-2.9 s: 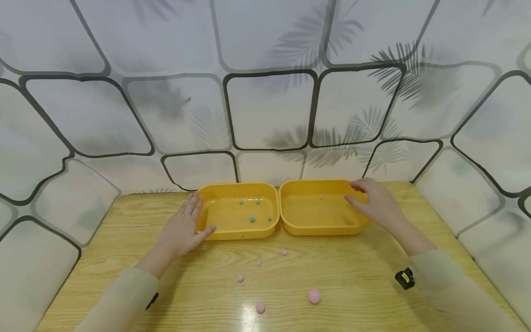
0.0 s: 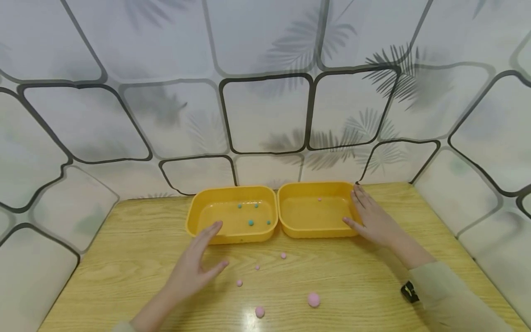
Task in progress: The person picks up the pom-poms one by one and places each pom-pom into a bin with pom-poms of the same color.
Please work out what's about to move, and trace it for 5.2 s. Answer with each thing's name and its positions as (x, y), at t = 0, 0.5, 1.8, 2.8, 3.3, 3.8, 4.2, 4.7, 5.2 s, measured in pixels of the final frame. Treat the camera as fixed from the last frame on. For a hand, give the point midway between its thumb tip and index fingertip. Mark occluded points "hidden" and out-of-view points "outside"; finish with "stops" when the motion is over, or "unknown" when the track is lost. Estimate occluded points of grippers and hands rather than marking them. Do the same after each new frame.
small pink pom-pom: (240, 283) (240, 283) (240, 283) (240, 281) (254, 270) (269, 252) (277, 232) (285, 213) (292, 200)
left hand: (225, 241) (234, 258) (243, 282) (245, 283) (258, 270) (272, 251) (279, 231) (288, 212) (294, 199)

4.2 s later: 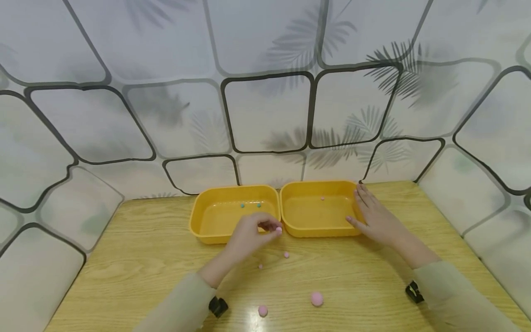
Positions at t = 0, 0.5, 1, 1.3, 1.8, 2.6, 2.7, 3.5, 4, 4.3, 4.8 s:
small pink pom-pom: (279, 231) (287, 212) (294, 199) (297, 199) hidden hidden hidden (288, 210) stops
left hand: (282, 230) (290, 211) (296, 198) (299, 198) (300, 200) (295, 202) (294, 203) (271, 220) (260, 237) (256, 247) (257, 258)

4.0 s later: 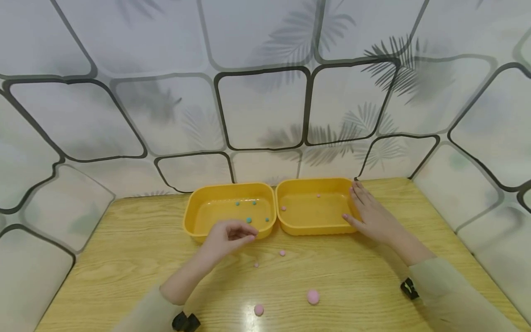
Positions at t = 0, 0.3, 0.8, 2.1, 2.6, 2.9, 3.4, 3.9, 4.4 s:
tiny pink pom-pom: (256, 265) (256, 265) (256, 265) (256, 265) (262, 260) (274, 250) (285, 230) (295, 211) (301, 201)
left hand: (256, 236) (252, 246) (252, 257) (258, 265) (264, 260) (275, 251) (286, 230) (296, 211) (302, 202)

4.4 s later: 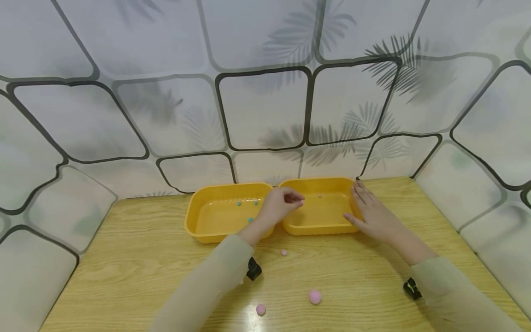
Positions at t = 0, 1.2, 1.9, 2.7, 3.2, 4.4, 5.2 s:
tiny pink pom-pom: (303, 201) (317, 196) stops
medium pink pom-pom: (261, 310) (261, 310) (261, 310) (261, 310) (261, 310) (265, 300) (286, 265)
left hand: (303, 202) (302, 202) (296, 227) (272, 268) (265, 294) (269, 303) (290, 265)

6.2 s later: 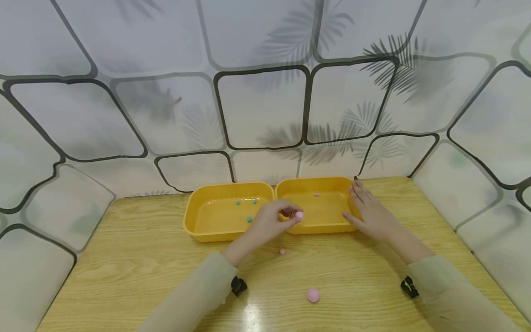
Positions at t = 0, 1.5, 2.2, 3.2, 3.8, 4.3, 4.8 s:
left hand: (302, 216) (302, 194) (294, 205) (284, 239) (283, 248) stops

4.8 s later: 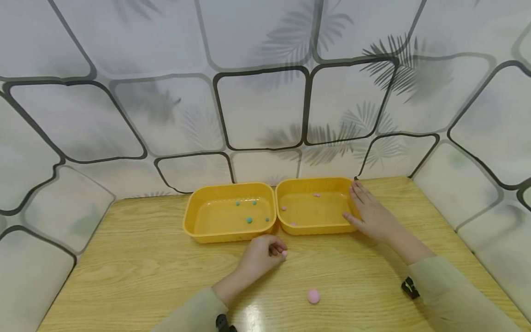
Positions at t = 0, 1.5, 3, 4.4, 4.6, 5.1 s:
small pink pom-pom: (285, 253) (299, 250) (303, 197) hidden hidden hidden
left hand: (285, 252) (300, 250) (305, 197) (303, 195) (301, 197) (300, 214)

